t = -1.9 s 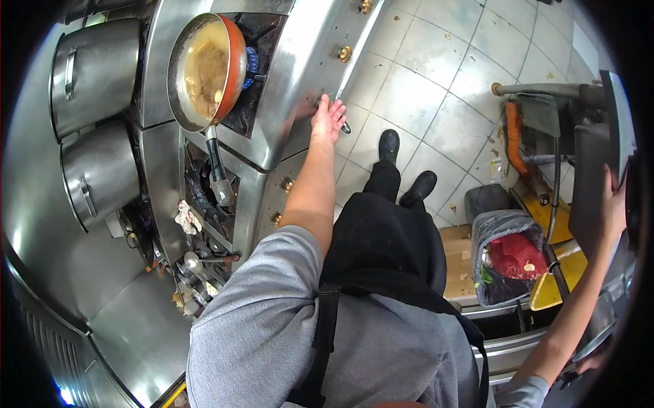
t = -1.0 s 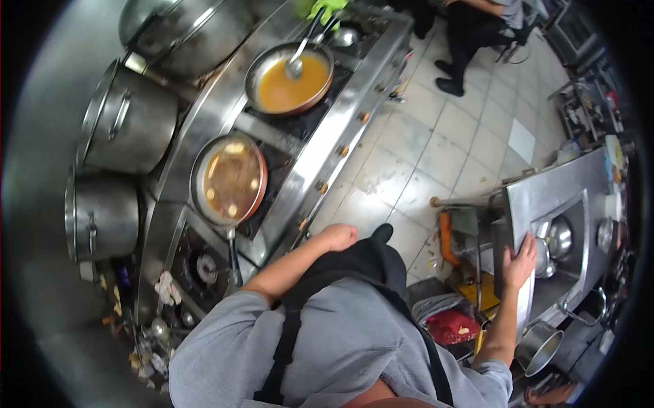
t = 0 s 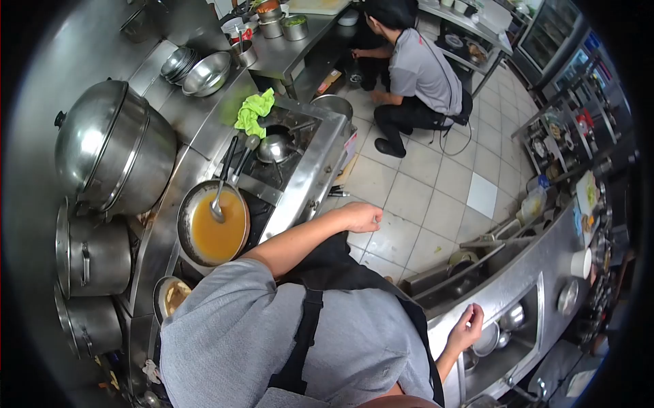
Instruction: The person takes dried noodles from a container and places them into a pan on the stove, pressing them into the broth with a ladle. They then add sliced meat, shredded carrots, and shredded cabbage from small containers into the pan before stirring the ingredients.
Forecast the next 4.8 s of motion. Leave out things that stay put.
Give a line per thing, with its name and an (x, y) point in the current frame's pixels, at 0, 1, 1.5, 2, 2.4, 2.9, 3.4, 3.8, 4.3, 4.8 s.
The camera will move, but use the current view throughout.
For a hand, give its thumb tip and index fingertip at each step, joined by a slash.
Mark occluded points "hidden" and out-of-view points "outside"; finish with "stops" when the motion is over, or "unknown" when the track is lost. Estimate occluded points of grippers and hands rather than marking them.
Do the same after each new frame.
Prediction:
translucent plastic container: hidden hidden hidden hidden (320, 82) (330, 67) (336, 65) (339, 70) (339, 65) (338, 61)
teal plastic lid: hidden hidden hidden hidden (315, 58) (322, 47) (327, 36) hidden hidden hidden
left hand: (377, 228)/(376, 219) (299, 63)/(288, 51) (300, 55)/(289, 41) (300, 56)/(289, 41) (300, 55)/(289, 41) (304, 55)/(296, 44) (326, 66)/(312, 57) (308, 67)/(295, 68) (330, 72)/(310, 76) (336, 55)/(328, 66)
right hand: (471, 307)/(475, 305) (340, 70)/(339, 71) (290, 69)/(290, 75) (291, 66)/(290, 73) (318, 61)/(318, 70) (332, 57)/(332, 67) (341, 59)/(343, 68) (362, 66)/(365, 75) (346, 57)/(343, 54) (343, 55)/(339, 52)

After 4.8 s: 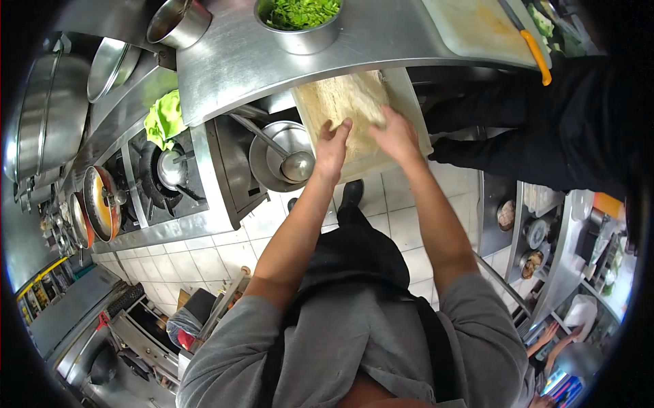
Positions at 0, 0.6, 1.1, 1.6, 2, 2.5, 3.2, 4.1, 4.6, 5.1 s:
bundle of dried noodles: (350, 107) (339, 125) (338, 123) (355, 131) (363, 134) (361, 159) (246, 234) (233, 216) stops
left hand: (349, 123)/(330, 116) (328, 151)/(337, 149) (306, 167)/(315, 160) (320, 163)/(325, 156) (363, 135)/(345, 129) (329, 152)/(343, 149) (193, 255)/(228, 214) (184, 260)/(206, 223) unknown
right hand: (369, 128)/(382, 109) (366, 102)/(384, 93) (359, 95)/(371, 86) (389, 122)/(385, 111) (391, 148)/(387, 136) (397, 175)/(392, 155) (274, 257)/(272, 228) (381, 103)/(391, 104) (341, 89)/(340, 92) (377, 114)/(377, 114)

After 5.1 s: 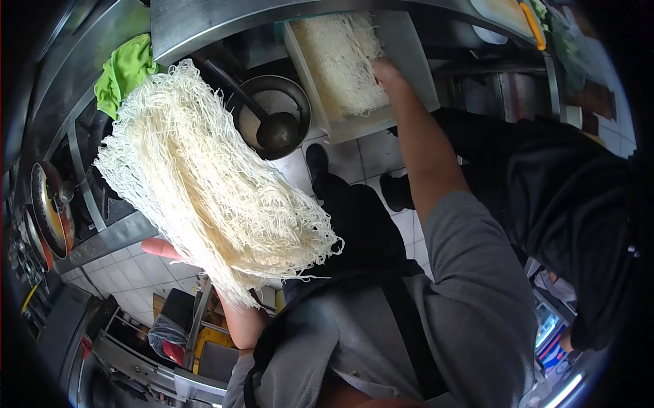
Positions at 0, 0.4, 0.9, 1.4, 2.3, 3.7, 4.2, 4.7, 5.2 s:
bundle of dried noodles: (212, 184) (211, 183) (206, 183) (210, 182) (232, 179) (148, 253) (131, 267) (117, 267) (33, 209)
left hand: (152, 250)/(176, 192) (150, 247)/(176, 190) (146, 250)/(173, 187) (143, 246)/(174, 181) (141, 223)/(191, 144) (118, 328)/(106, 272) (110, 353)/(107, 310) (144, 333)/(125, 314) (36, 265)/(34, 257)
right hand: (361, 64)/(359, 65) (368, 78)/(377, 81) (374, 77)/(375, 77) (400, 83)/(402, 66) (218, 243)/(156, 157) (142, 262)/(141, 241) (134, 274)/(117, 253) (116, 258)/(100, 245) (40, 206)/(39, 198)

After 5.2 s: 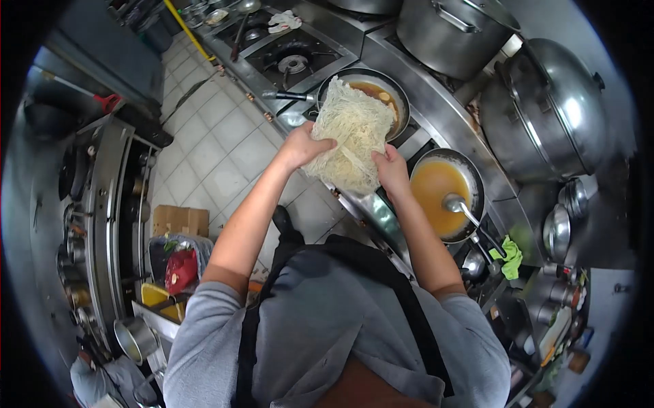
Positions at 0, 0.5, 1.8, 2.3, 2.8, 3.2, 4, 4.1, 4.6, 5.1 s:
bundle of dried noodles: (353, 135) (349, 121) (351, 121) (351, 121) (347, 121) (348, 121) (347, 119) (347, 119) (351, 119) (354, 120)
long steel ladle with wooden handle: (241, 29) (241, 29) (225, 28) (291, 33) (380, 135) (366, 131) (365, 128) stops
left hand: (339, 161)/(328, 145) (325, 107)/(320, 98) (216, 60)/(214, 65) (228, 102)/(238, 94) (305, 127)/(333, 115) (311, 117)/(334, 114) (316, 107)/(336, 110) (317, 107)/(337, 110) (322, 104)/(339, 110) (328, 99)/(340, 108)
right hand: (383, 170)/(381, 162) (353, 128)/(369, 129) (246, 59)/(255, 52) (258, 32)/(272, 28) (349, 181)/(366, 179) (348, 180)/(368, 174) (346, 175)/(363, 171) stops

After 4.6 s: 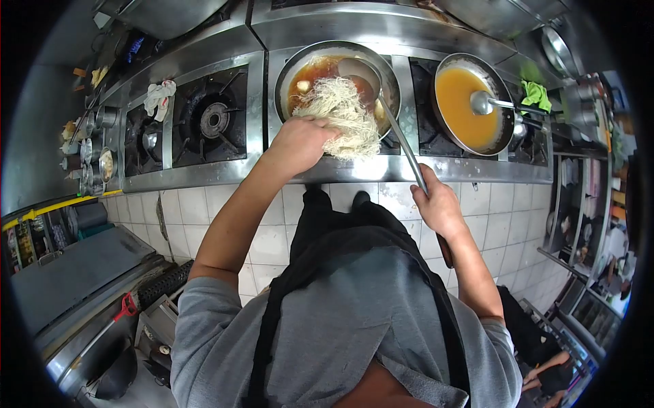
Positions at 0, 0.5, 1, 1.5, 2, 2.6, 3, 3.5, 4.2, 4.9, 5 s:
bundle of dried noodles: (340, 116) (342, 113) (343, 116) (342, 127) (343, 128) (343, 133) (344, 134) (340, 133) (338, 133) (335, 137) (334, 137)
long steel ladle with wooden handle: (399, 135) (399, 135) (396, 127) (384, 148) (380, 117) (384, 155) (387, 153) (399, 121) (412, 126) (390, 156) (394, 156)
left hand: (316, 144)/(337, 130) (314, 132)/(333, 125) (314, 132)/(333, 125) (311, 137)/(333, 129) (312, 146)/(331, 135) (309, 131)/(325, 124) (309, 130)/(323, 125) (305, 132)/(320, 125) stops
right hand: (417, 189)/(421, 166) (417, 190)/(422, 167) (417, 188)/(421, 161) (410, 197)/(411, 172) (411, 167)/(409, 140) (410, 197)/(408, 175) (414, 197)/(414, 173) (435, 173)/(434, 146) (443, 191)/(444, 165) (413, 205)/(405, 191) (417, 211)/(409, 197)

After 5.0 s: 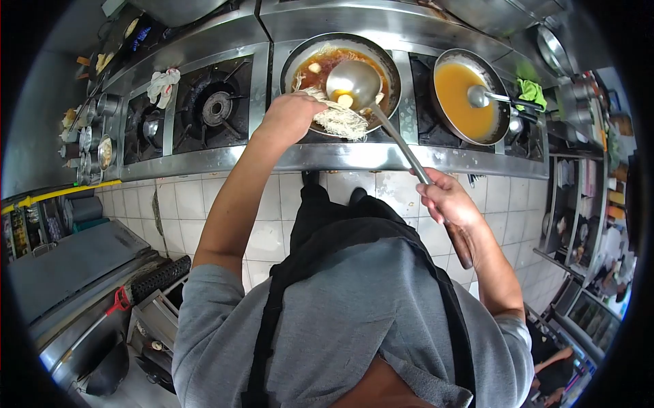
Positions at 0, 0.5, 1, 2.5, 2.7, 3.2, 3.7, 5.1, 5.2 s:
bundle of dried noodles: (338, 119) (341, 116) (339, 113) (322, 96) stops
long steel ladle with wooden handle: (396, 138) (388, 106) (403, 118) (388, 92) (385, 79) (394, 113) (391, 119) (364, 92) (357, 89)
left hand: (308, 112)/(322, 108) (307, 112)/(323, 107) (302, 107)/(318, 101) (266, 130)/(255, 110) (270, 144)/(255, 124) (278, 152)/(270, 140) stops
right hand: (420, 191)/(411, 178) (417, 158)/(416, 131) (431, 170)/(431, 143) (441, 139)/(426, 109) (433, 133)/(422, 103) (431, 178)/(428, 140) (428, 178)/(420, 141) (426, 143)/(399, 112) (422, 131)/(388, 107)

